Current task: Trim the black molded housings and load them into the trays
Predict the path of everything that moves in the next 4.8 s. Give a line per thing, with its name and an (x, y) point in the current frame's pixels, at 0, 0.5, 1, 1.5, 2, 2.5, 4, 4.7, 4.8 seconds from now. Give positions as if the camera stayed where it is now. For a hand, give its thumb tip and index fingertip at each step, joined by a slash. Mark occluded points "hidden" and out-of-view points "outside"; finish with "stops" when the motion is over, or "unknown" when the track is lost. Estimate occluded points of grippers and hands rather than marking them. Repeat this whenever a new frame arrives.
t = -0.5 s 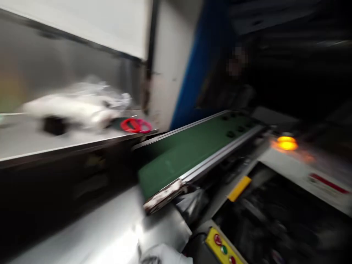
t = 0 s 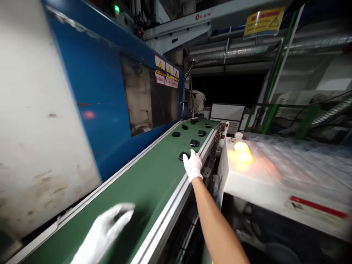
black molded housing: (176, 134) (175, 133) (158, 162) hidden hidden hidden hidden hidden hidden
black molded housing: (184, 156) (175, 159) (184, 159) hidden hidden hidden hidden hidden hidden
left hand: (139, 197)/(138, 193) (176, 130)/(174, 133) (164, 163)/(160, 154) unknown
right hand: (184, 155)/(188, 152) (175, 159)/(179, 153) (180, 163)/(183, 155) unknown

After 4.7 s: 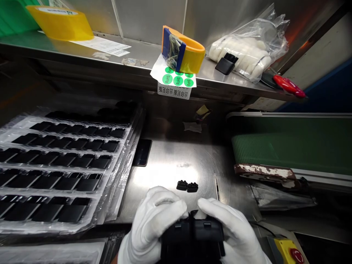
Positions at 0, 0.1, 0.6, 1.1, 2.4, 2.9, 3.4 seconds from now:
black molded housing: (176, 241) (176, 239) (165, 224) (170, 207) (186, 219) (187, 217) (188, 214)
black molded housing: (208, 238) (208, 237) (209, 224) (211, 215) (215, 226) (227, 236) (235, 227)
left hand: (181, 222)/(189, 209) (188, 228)/(197, 224) (178, 254)/(170, 220) (177, 224)/(180, 204) (177, 226)/(187, 221) unknown
right hand: (205, 235)/(204, 205) (202, 240)/(201, 208) (208, 253)/(192, 214) (205, 228)/(198, 207) (216, 226)/(215, 214) (234, 234)/(237, 231) (225, 224)/(233, 213)

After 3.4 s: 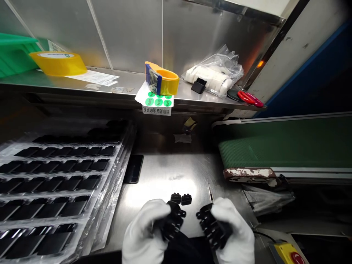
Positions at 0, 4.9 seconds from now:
black molded housing: (172, 221) outside
slim metal trimming knife: (210, 191) outside
left hand: (173, 230)/(168, 217) outside
right hand: (205, 225)/(210, 213) outside

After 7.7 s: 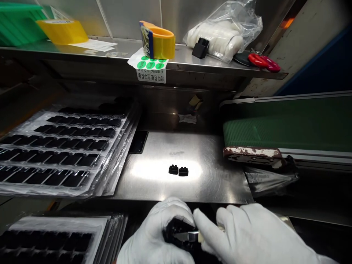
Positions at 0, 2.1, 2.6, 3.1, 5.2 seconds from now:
black molded housing: (173, 170) hidden hidden hidden (180, 194)
slim metal trimming knife: (194, 236) hidden hidden hidden (213, 169)
right hand: (206, 237)/(207, 226) outside outside outside (189, 211)/(188, 206)

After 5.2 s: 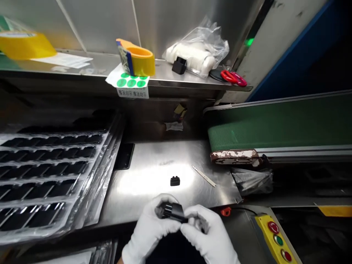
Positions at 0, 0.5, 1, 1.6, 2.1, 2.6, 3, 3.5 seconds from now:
black molded housing: (174, 213) (175, 232) (180, 228) (180, 235) (177, 239) (180, 232) (180, 230) (182, 219)
left hand: (182, 229)/(178, 210) (179, 228)/(178, 221) (195, 252)/(181, 202) (188, 257)/(184, 216) (191, 251)/(187, 234) (191, 251)/(192, 229) (188, 247)/(190, 230) (189, 242)/(183, 199)

